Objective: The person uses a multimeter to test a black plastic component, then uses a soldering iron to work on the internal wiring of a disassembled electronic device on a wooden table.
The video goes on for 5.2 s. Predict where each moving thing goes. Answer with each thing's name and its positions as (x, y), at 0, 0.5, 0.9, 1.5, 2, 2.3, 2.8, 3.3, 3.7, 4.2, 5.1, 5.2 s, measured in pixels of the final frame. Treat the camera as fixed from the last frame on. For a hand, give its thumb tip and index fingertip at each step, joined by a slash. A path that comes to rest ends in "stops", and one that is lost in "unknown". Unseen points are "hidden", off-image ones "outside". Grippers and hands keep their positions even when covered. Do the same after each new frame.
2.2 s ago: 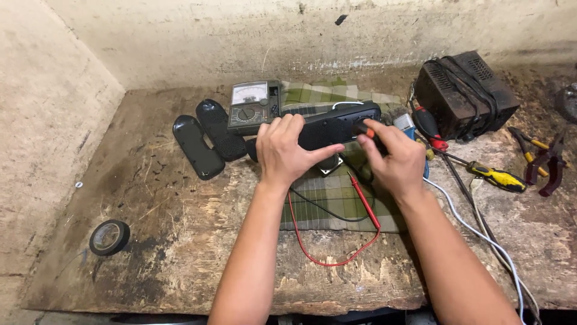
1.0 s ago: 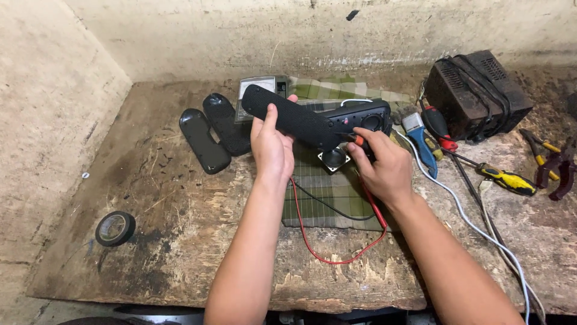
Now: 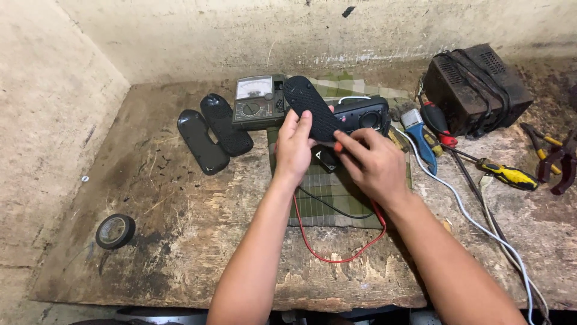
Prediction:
black perforated speaker grille cover: (315, 112) (319, 120) (320, 123) (319, 124) (320, 126) (320, 128) (322, 128) (323, 130) (323, 136) (313, 135) (329, 153) (326, 151)
orange and black utility knife: (343, 149) (348, 143) (350, 145) (352, 143) (350, 142) (353, 139) (355, 137) (359, 135) (378, 130) (352, 151) (369, 139) (352, 157)
left hand: (308, 113)/(319, 104) (311, 112)/(322, 104) (308, 115)/(313, 106) (310, 119)/(314, 113) (309, 119)/(315, 111) (307, 120)/(313, 114) (306, 120)/(312, 112) (313, 115)/(318, 104) (316, 115)/(322, 106) (307, 104)/(325, 116) (330, 114)/(341, 142) (326, 111)/(339, 138)
right hand: (343, 151)/(339, 134) (348, 147)/(343, 129) (350, 147)/(346, 132) (348, 148)/(346, 129) (345, 150)/(343, 130) (345, 148)/(344, 127) (350, 147)/(350, 127) (351, 144)/(353, 123) (364, 132)/(370, 113) (344, 156)/(346, 140) (358, 147)/(362, 134) (347, 159)/(348, 147)

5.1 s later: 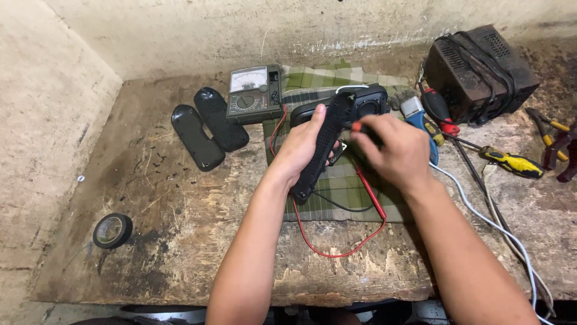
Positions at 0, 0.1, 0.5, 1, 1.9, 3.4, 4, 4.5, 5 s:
black perforated speaker grille cover: (324, 146) (320, 144) (319, 142) (319, 142) (300, 128) (303, 131) (311, 130) (315, 135) (314, 135)
orange and black utility knife: (364, 130) (347, 150) (351, 144) (360, 125) (321, 163) (415, 152) stops
red multimeter probe: (370, 192) (370, 192) (370, 192) (370, 192) hidden (344, 162) (341, 130) (357, 126) (357, 126)
left hand: (323, 105)/(336, 134) (319, 103)/(333, 130) (313, 100)/(332, 128) (314, 102)/(332, 127) (278, 93)/(310, 107) (287, 92)/(319, 108) (306, 93)/(324, 114) (313, 95)/(328, 117) (312, 97)/(330, 116)
right hand: (354, 139)/(357, 125) (342, 151)/(343, 139) (345, 147)/(348, 134) (357, 127)/(357, 109) (326, 163)/(317, 150) (341, 156)/(332, 135) (333, 120)/(329, 111) (346, 115)/(339, 110) (344, 115)/(339, 111)

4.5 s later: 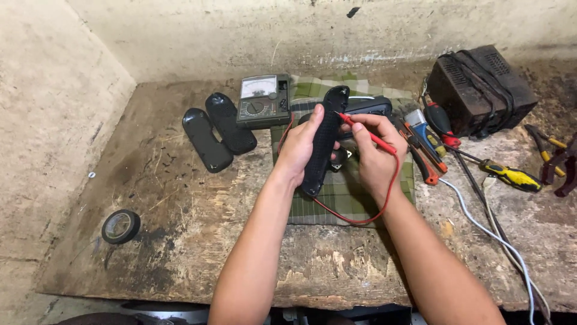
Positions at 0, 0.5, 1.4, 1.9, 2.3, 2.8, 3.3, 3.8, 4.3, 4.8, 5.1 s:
black perforated speaker grille cover: (325, 142) (324, 141) (325, 141) (322, 142) (325, 143) (323, 141) (322, 140) (322, 138) (313, 134) (323, 141) (306, 135)
red multimeter probe: (369, 135) (367, 135) (364, 138) (360, 142) (357, 137) (359, 138) (361, 138) (361, 140) (346, 156) (356, 145) (358, 141)
left hand: (325, 104)/(338, 125) (324, 105)/(339, 124) (320, 104)/(336, 127) (322, 103)/(336, 128) (323, 103)/(338, 127) (319, 105)/(335, 128) (316, 105)/(334, 127) (313, 104)/(332, 126) (296, 99)/(321, 118) (314, 100)/(340, 118) (299, 99)/(320, 110)
right hand: (356, 124)/(349, 119) (354, 124)/(349, 120) (349, 126)/(342, 122) (345, 129)/(340, 125) (343, 129)/(339, 125) (346, 128)/(340, 125) (351, 126)/(343, 121) (348, 129)/(340, 125) (331, 143)/(327, 146) (342, 131)/(337, 130) (346, 130)/(341, 122)

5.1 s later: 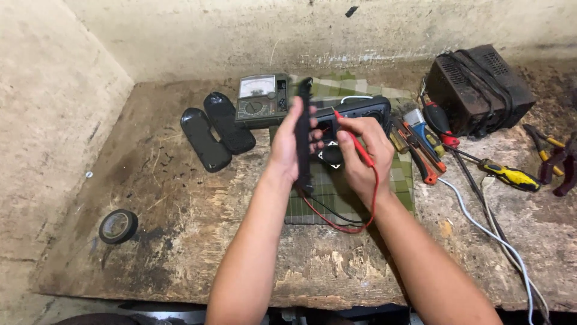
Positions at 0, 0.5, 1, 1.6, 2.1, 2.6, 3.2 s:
black perforated speaker grille cover: (304, 135) (313, 136) (315, 135) (315, 138) (311, 142) (300, 138) (315, 144)
red multimeter probe: (355, 141) (356, 137) (352, 144) (354, 139) (340, 146) (345, 146) (356, 147)
left hand: (297, 100)/(318, 111) (306, 109)/(314, 104) (313, 110)/(316, 103) (313, 113)/(317, 110) (306, 108)/(314, 114) (300, 103)/(306, 114) (296, 107)/(331, 119)
right hand: (343, 130)/(339, 122) (341, 131)/(333, 125) (339, 133)/(332, 125) (343, 130)/(336, 123) (333, 141)/(329, 126) (337, 141)/(332, 129) (345, 138)/(329, 137)

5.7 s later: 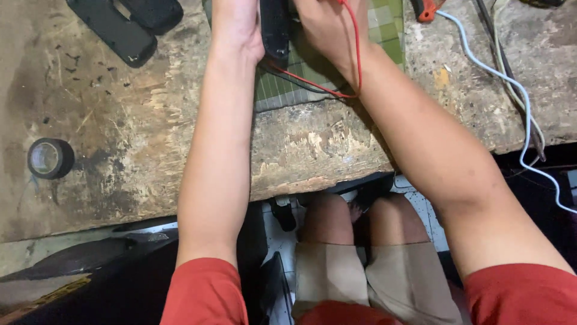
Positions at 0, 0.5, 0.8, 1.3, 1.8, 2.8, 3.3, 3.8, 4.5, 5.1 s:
black perforated speaker grille cover: (275, 23) (275, 4) outside outside outside outside outside outside outside outside

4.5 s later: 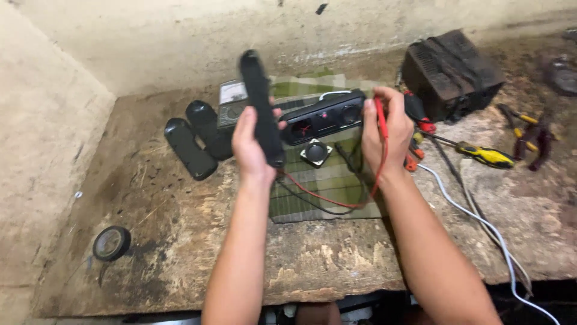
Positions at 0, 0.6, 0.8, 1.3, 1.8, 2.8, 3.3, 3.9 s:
black perforated speaker grille cover: (262, 108) (247, 114) (242, 134) (245, 143) stops
red multimeter probe: (381, 117) (392, 110) (392, 112) (389, 125) stops
small square speaker driver: (316, 153) (316, 153) (316, 153) (316, 153) (318, 141) (312, 149) (313, 150) (315, 143)
left hand: (253, 109)/(260, 100) (251, 120)/(238, 112) (256, 126)/(238, 111) (294, 131)/(298, 127) (295, 132)/(302, 126) stops
right hand: (375, 103)/(376, 91) (394, 130)/(413, 87) (402, 125)/(399, 101) (330, 129)/(325, 125) (326, 140)/(319, 128) (316, 145)/(319, 133) (314, 150)/(313, 140) (320, 143)/(315, 134)

